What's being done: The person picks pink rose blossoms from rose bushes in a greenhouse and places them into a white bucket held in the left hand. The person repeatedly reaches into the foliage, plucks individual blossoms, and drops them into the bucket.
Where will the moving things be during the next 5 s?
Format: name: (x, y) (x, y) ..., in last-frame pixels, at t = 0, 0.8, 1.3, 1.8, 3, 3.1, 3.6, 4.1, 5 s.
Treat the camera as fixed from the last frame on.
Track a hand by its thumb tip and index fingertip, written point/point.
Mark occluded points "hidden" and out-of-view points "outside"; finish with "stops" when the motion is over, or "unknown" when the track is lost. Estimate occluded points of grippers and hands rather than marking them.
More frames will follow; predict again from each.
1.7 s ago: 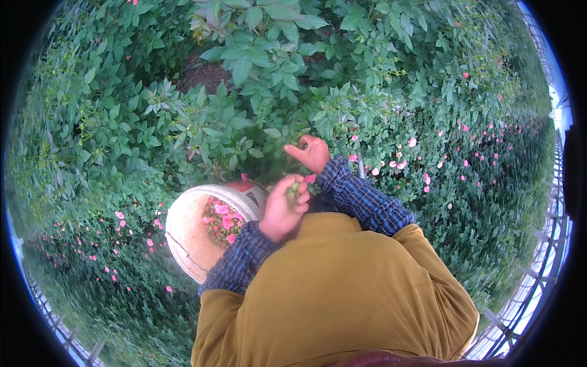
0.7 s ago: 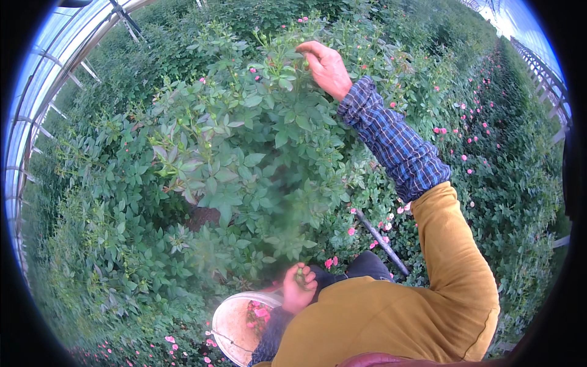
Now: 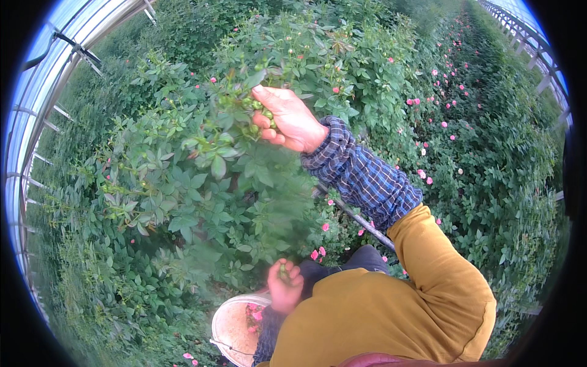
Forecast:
white plastic bucket: (242, 328) (360, 295) (356, 276) (351, 238) (430, 133) (432, 132) (429, 116) stops
handful of rose buds: (284, 273) (411, 235) hidden hidden hidden hidden hidden hidden hidden
left hand: (278, 262)/(282, 261) (414, 226)/(415, 223) (454, 236)/(457, 238) (445, 253)/(448, 262) (420, 179)/(417, 183) (426, 174)/(424, 176) (380, 116)/(374, 113) (325, 109)/(322, 100) (337, 92)/(343, 100)
right hand: (259, 92)/(254, 103) (393, 223)/(387, 222) (356, 252)/(344, 265) (392, 242)/(364, 243) (431, 131)/(432, 132) (429, 129)/(435, 127) (398, 72)/(388, 63) (385, 62)/(382, 67) (353, 45)/(352, 48)

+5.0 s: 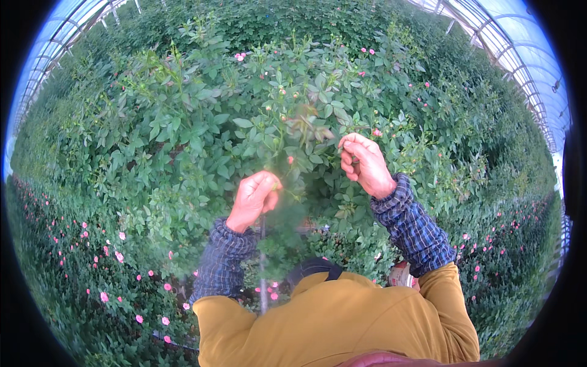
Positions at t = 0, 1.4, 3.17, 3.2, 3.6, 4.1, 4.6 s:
left hand: (270, 176)/(277, 188) (260, 105)/(267, 117) (328, 155)/(327, 152) (328, 157)/(327, 153) (323, 156)/(329, 156) (353, 151)/(358, 143) (343, 152)/(346, 146)
right hand: (347, 144)/(342, 146) (378, 119)/(378, 121) (357, 126)/(359, 123) (356, 126)/(359, 124) (360, 127)/(356, 122) (366, 136)/(361, 132) (359, 166)/(359, 163)

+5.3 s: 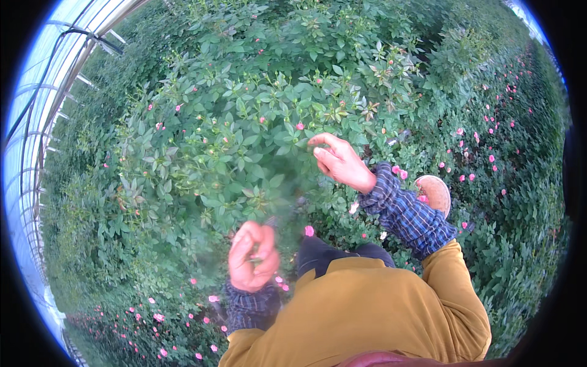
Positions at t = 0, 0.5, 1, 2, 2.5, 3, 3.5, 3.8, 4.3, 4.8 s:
handful of rose buds: hidden hidden hidden hidden hidden hidden (320, 177) (300, 168) hidden hidden
left hand: (241, 235)/(252, 242) (275, 145)/(272, 137) (263, 116)/(258, 107) (293, 139)/(286, 129) (304, 146)/(297, 138) (302, 152)/(292, 138) (309, 162)/(315, 161) (276, 144)/(290, 159) (286, 120)/(290, 115) (234, 92)/(229, 89)
right hand: (317, 152)/(316, 151) (310, 119)/(307, 111) (340, 141)/(337, 135) (237, 138)/(221, 127) (233, 144)/(233, 132) (237, 144)/(229, 140) (222, 133)/(229, 134) (300, 57)/(295, 56) (280, 94)/(276, 90) (298, 105)/(299, 100)

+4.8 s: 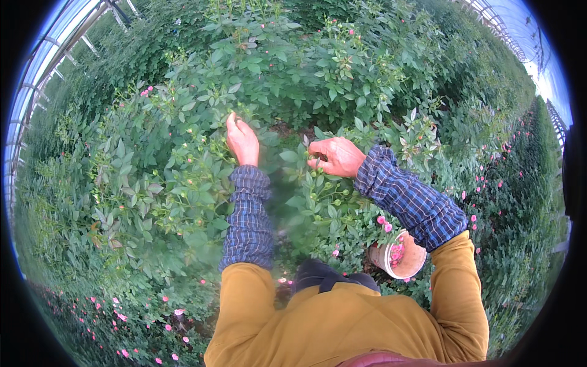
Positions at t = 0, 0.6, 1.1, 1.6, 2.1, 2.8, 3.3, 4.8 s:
handful of rose buds: hidden hidden hidden hidden (250, 163) (314, 273) (330, 261) (375, 251)
handful of rose buds: hidden hidden (377, 157) hidden hidden hidden (453, 191) hidden
left hand: (239, 121)/(234, 114) (224, 129)/(222, 121) (233, 121)/(228, 110) (246, 122)/(248, 126) (246, 147)/(248, 139) (316, 254)/(318, 258) (338, 240)/(346, 236) (372, 238)/(370, 233)
right hand: (311, 163)/(314, 155) (320, 187)/(325, 195) (377, 138)/(372, 145) (340, 148)/(340, 135) (332, 141)/(334, 134) (313, 162)/(315, 155) (466, 171)/(456, 178) (402, 129)/(399, 122)

